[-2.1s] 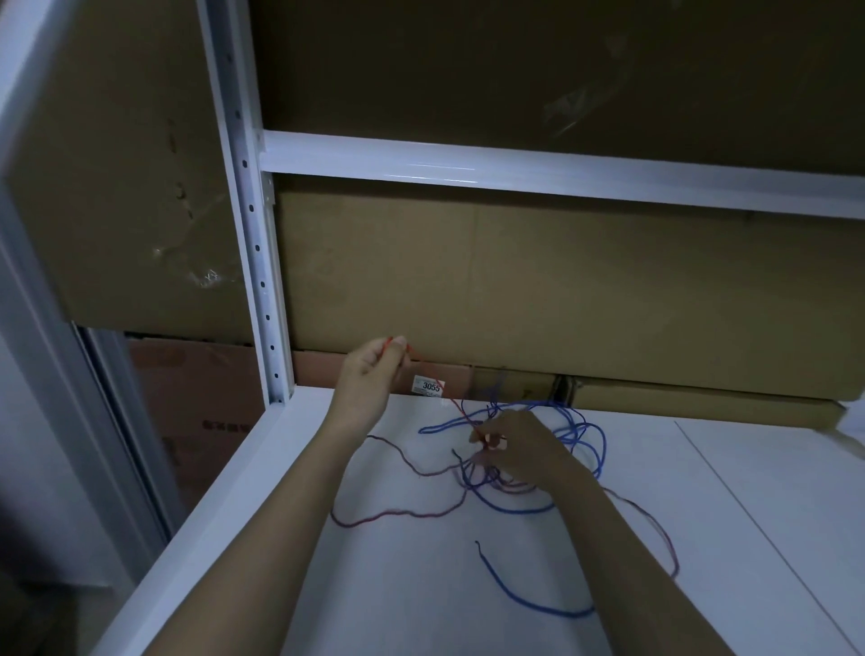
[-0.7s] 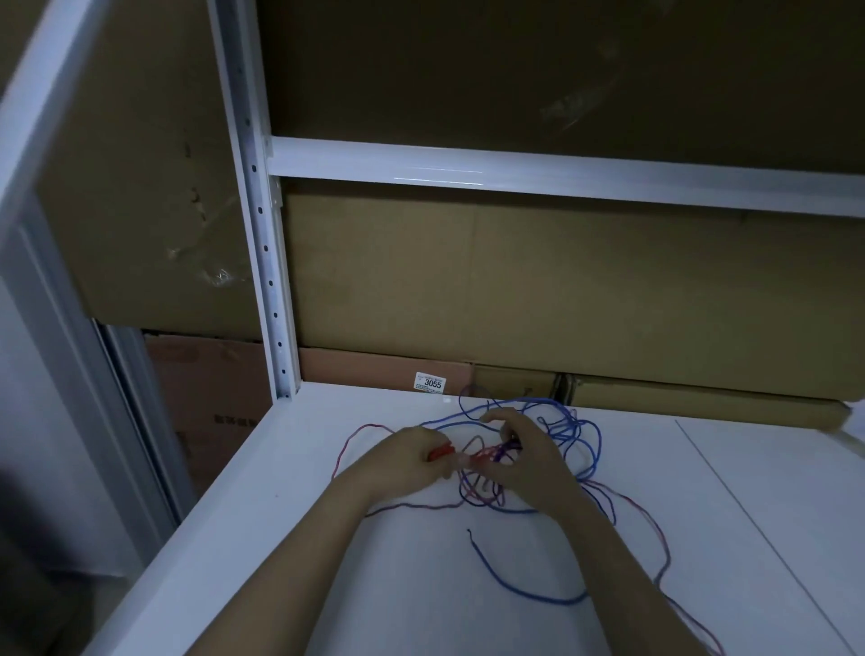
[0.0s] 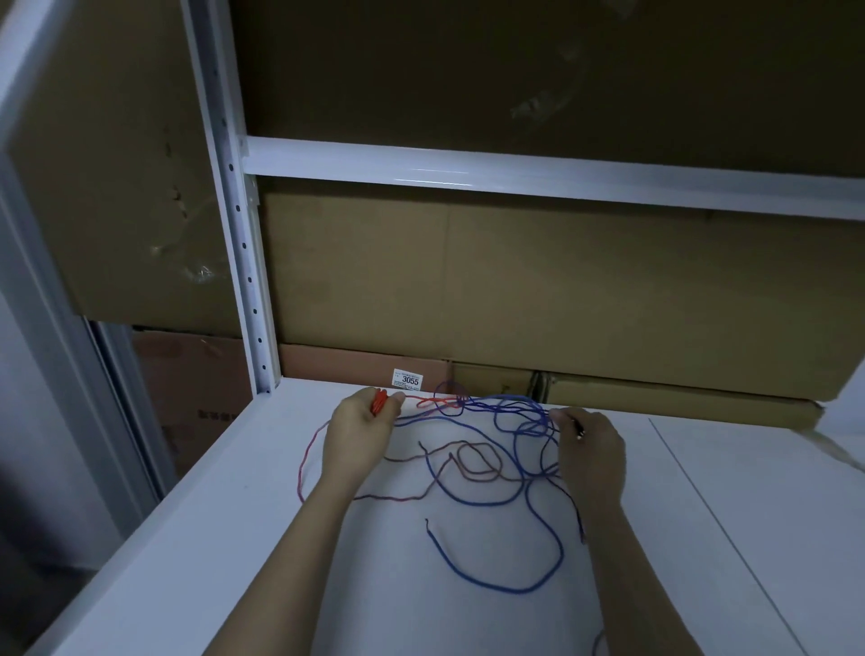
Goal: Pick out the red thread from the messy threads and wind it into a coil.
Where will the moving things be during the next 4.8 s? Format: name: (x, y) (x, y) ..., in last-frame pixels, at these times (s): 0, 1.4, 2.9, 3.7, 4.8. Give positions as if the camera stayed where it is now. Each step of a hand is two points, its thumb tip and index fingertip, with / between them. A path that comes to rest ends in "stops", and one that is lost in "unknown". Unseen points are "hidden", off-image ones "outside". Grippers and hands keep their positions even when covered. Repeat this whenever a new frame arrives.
thin bright red thread: (383, 402) (314, 375) (363, 377) (359, 387) (381, 446)
thin dark blue thread: (520, 410) (591, 475) stops
left hand: (397, 390)/(381, 419) (328, 359)/(327, 389) (374, 384)/(375, 391) (354, 360)/(374, 368) (377, 390)/(380, 436)
right hand: (560, 409)/(555, 414) (450, 378)/(444, 360) (385, 422)/(372, 441) (390, 439)/(370, 432) (387, 418)/(382, 424)

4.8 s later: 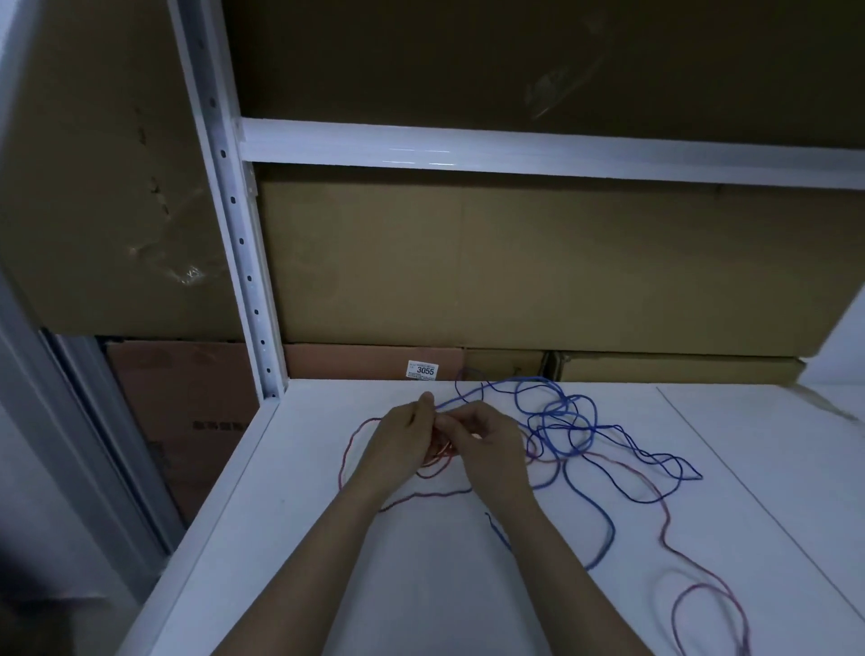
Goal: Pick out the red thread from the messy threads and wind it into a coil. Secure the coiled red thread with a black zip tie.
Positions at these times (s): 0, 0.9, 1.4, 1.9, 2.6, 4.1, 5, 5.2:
thin bright red thread: (438, 446) outside outside outside outside outside outside outside
left hand: (425, 389)/(435, 436) (859, 497)/outside outside outside outside outside outside outside
right hand: (439, 417)/(438, 424) outside/(852, 526) outside outside outside outside outside outside

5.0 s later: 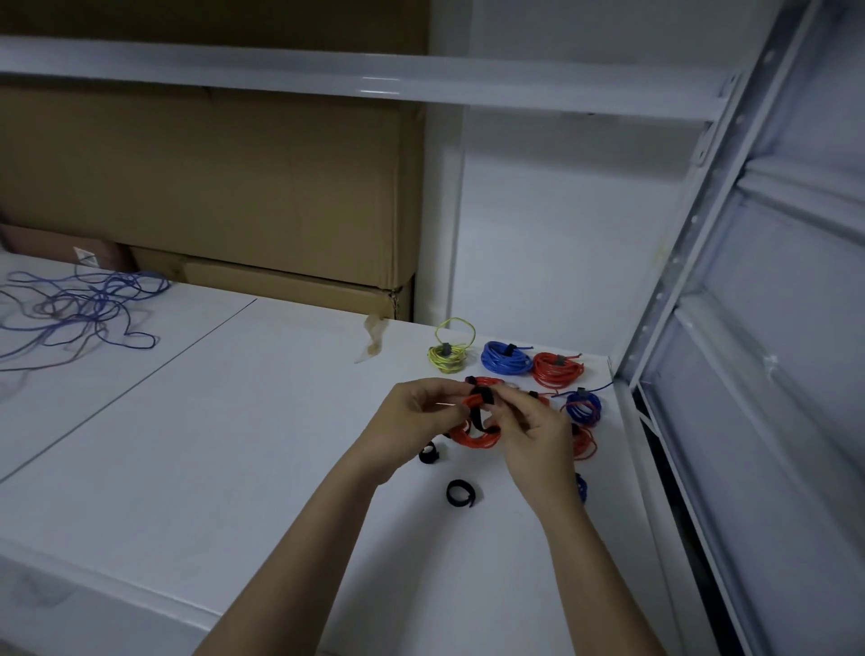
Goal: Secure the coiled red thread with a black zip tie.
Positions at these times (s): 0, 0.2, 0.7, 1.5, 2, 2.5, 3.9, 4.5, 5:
thin bright red thread: (473, 422) (470, 419) (468, 418) (472, 420) (464, 420) (477, 429) (507, 452) (503, 456) (524, 446)
black strap tie: (481, 406) (474, 394) (476, 388) (482, 397) (472, 401) (487, 382) (507, 437) (497, 440) hidden
left hand: (463, 411)/(479, 392) (456, 403)/(477, 385) (463, 396)/(485, 381) (467, 390)/(495, 379) (467, 389)/(483, 384) (471, 399)/(481, 384) (502, 416)/(502, 409) (460, 415)/(468, 410) (344, 389)/(343, 371)
right hand: (495, 400)/(487, 378) (487, 401)/(479, 384) (490, 397)/(481, 363) (499, 399)/(489, 401) (485, 403)/(476, 401) (481, 382)/(480, 377) (517, 436)/(512, 422) (487, 441)/(500, 437) (426, 390)/(426, 374)

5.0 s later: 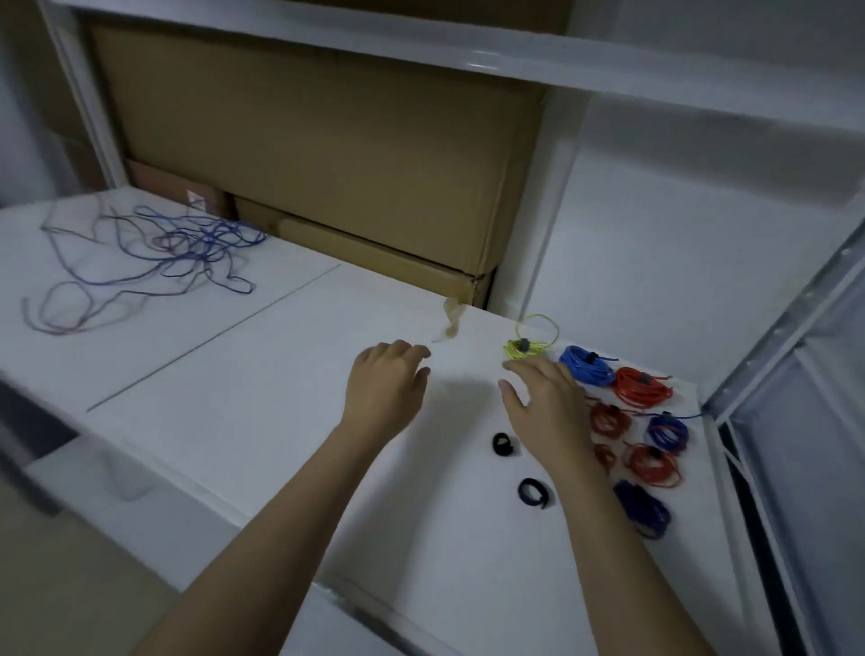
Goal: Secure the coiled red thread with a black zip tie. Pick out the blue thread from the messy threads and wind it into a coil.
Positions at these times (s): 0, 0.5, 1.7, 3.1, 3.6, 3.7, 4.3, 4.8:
thin dark blue thread: (216, 260) (216, 260) (216, 260) (219, 260) (203, 187) (195, 175) (128, 156) (133, 193)
left hand: (426, 365)/(426, 348) (131, 295)/(132, 278) (35, 205)/(49, 190) (152, 227)/(172, 216) (159, 187)/(164, 191) (147, 173)/(147, 187) (59, 117)/(60, 138) (58, 155)/(57, 163)
right hand: (506, 383)/(508, 366) (243, 302)/(249, 288) (81, 210)/(83, 213) (211, 249)/(215, 258) (169, 148)/(151, 148) (170, 134)/(151, 133) (121, 152)/(119, 161) (139, 187)/(138, 191)

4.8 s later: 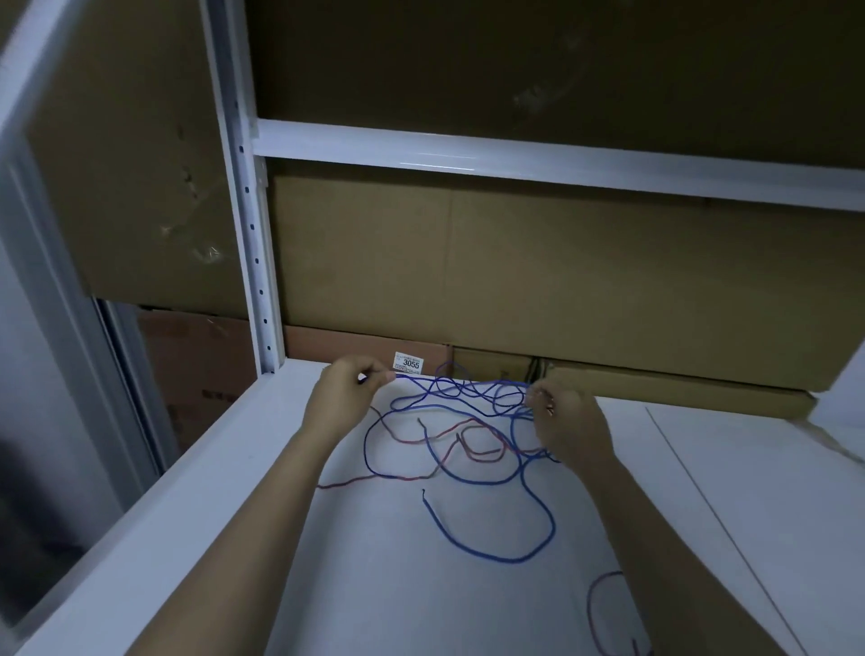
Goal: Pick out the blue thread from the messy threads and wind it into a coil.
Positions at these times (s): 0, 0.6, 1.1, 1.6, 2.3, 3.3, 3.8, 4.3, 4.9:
thin dark blue thread: (457, 391) (422, 378) (473, 353) (474, 383) (461, 384) (475, 353) (426, 389) (423, 372) (438, 361)
left hand: (391, 371)/(391, 382) (411, 371)/(416, 360) (450, 401)/(438, 363) (459, 371)/(445, 403) (441, 307)/(473, 312) (465, 359)/(492, 401) (404, 342)/(429, 335) (413, 361)/(420, 381) (428, 348)/(442, 366)
right hand: (536, 393)/(529, 397) (450, 378)/(440, 403) (486, 347)/(479, 368) (486, 353)/(468, 355) (450, 395)/(445, 410) (501, 331)/(484, 339) (428, 410)/(437, 416) (428, 370)/(426, 369) (454, 352)/(452, 352)

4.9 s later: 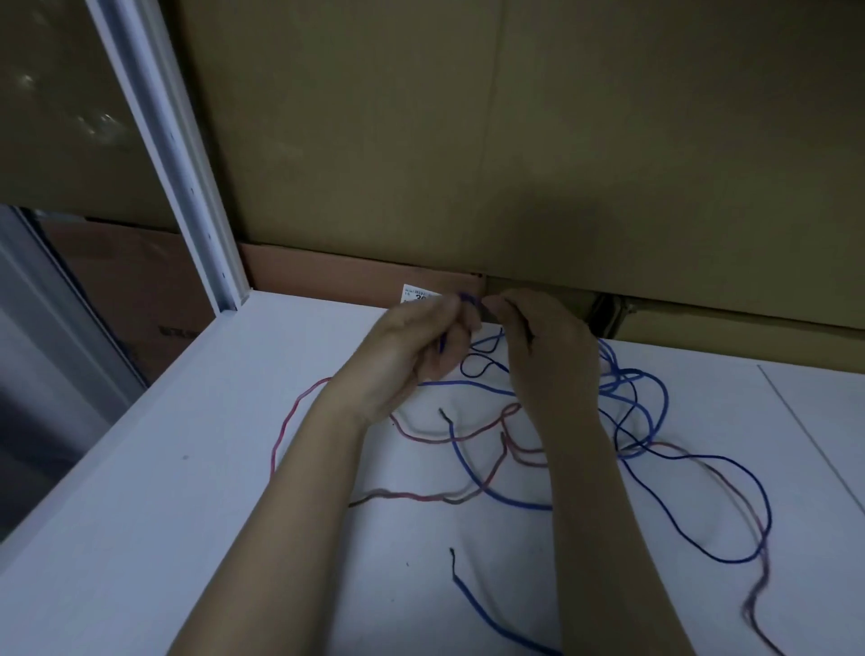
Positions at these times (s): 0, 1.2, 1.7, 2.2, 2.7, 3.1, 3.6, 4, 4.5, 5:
thin dark blue thread: (476, 318) (481, 326) (438, 308) (480, 346) (471, 301) (453, 286) (446, 303) (437, 300) (434, 283) (486, 307)
left hand: (459, 297)/(488, 334) (472, 315)/(485, 364) (428, 267)/(469, 260) (449, 331)/(455, 362) (410, 279)/(414, 313) (383, 268)/(387, 304) (424, 290)/(420, 314) (408, 274)/(405, 310) (357, 265)/(365, 305) (439, 312)/(459, 345)
right hand: (502, 300)/(495, 296) (515, 299)/(502, 291) (433, 367)/(432, 375) (509, 308)/(508, 306) (555, 303)/(549, 309) (540, 332)/(532, 343) (515, 275)/(490, 310) (490, 343)/(478, 344) (525, 327)/(488, 322) (621, 258)/(573, 252)

